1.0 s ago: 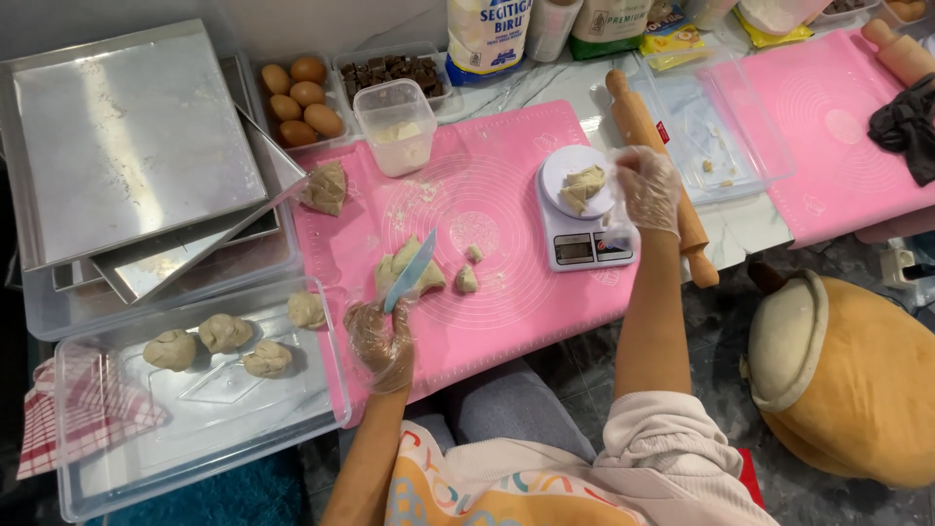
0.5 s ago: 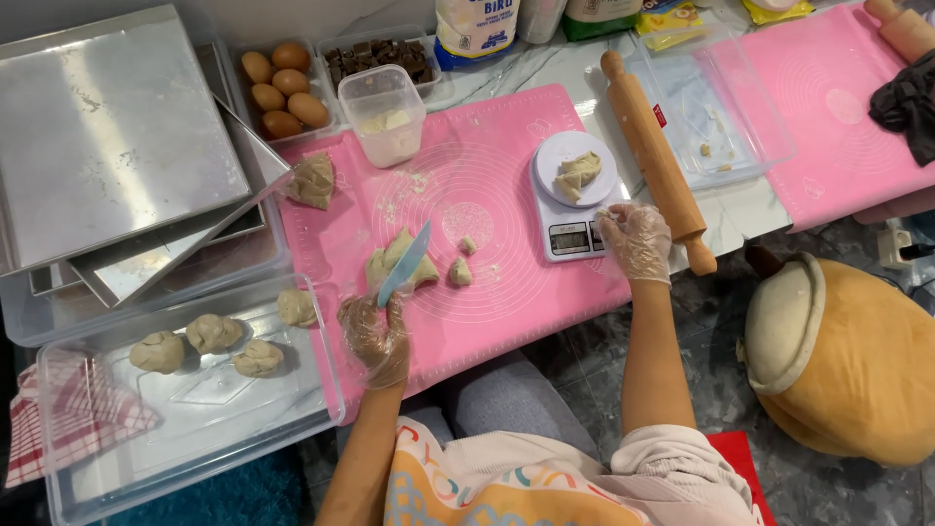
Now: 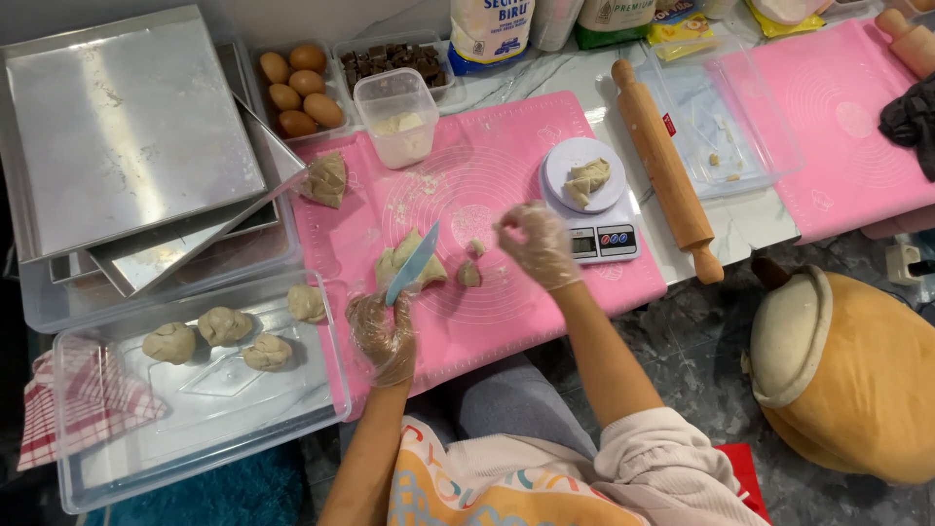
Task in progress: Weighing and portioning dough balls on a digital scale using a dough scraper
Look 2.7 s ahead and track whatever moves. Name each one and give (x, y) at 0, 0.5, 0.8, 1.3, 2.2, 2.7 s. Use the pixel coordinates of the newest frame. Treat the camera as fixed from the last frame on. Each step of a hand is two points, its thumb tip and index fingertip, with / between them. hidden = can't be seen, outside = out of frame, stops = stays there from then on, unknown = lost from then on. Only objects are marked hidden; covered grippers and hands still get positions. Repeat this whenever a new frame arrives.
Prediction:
blue dough scraper: (412, 263) (413, 262) (412, 262) (404, 260) (394, 252) (404, 231)
lump of dough: (586, 181) (585, 176) (584, 178) (492, 197) (504, 217) hidden
left hand: (400, 293)/(392, 297) (400, 293)/(392, 299) (402, 291)/(389, 297) (397, 291)/(386, 298) (388, 277)/(383, 285) (433, 236)/(405, 232)
right hand: (500, 234)/(498, 229) (570, 193)/(581, 150) (573, 202)/(572, 168) (500, 198)/(497, 185) (512, 196)/(503, 128) (499, 168)/(507, 134)

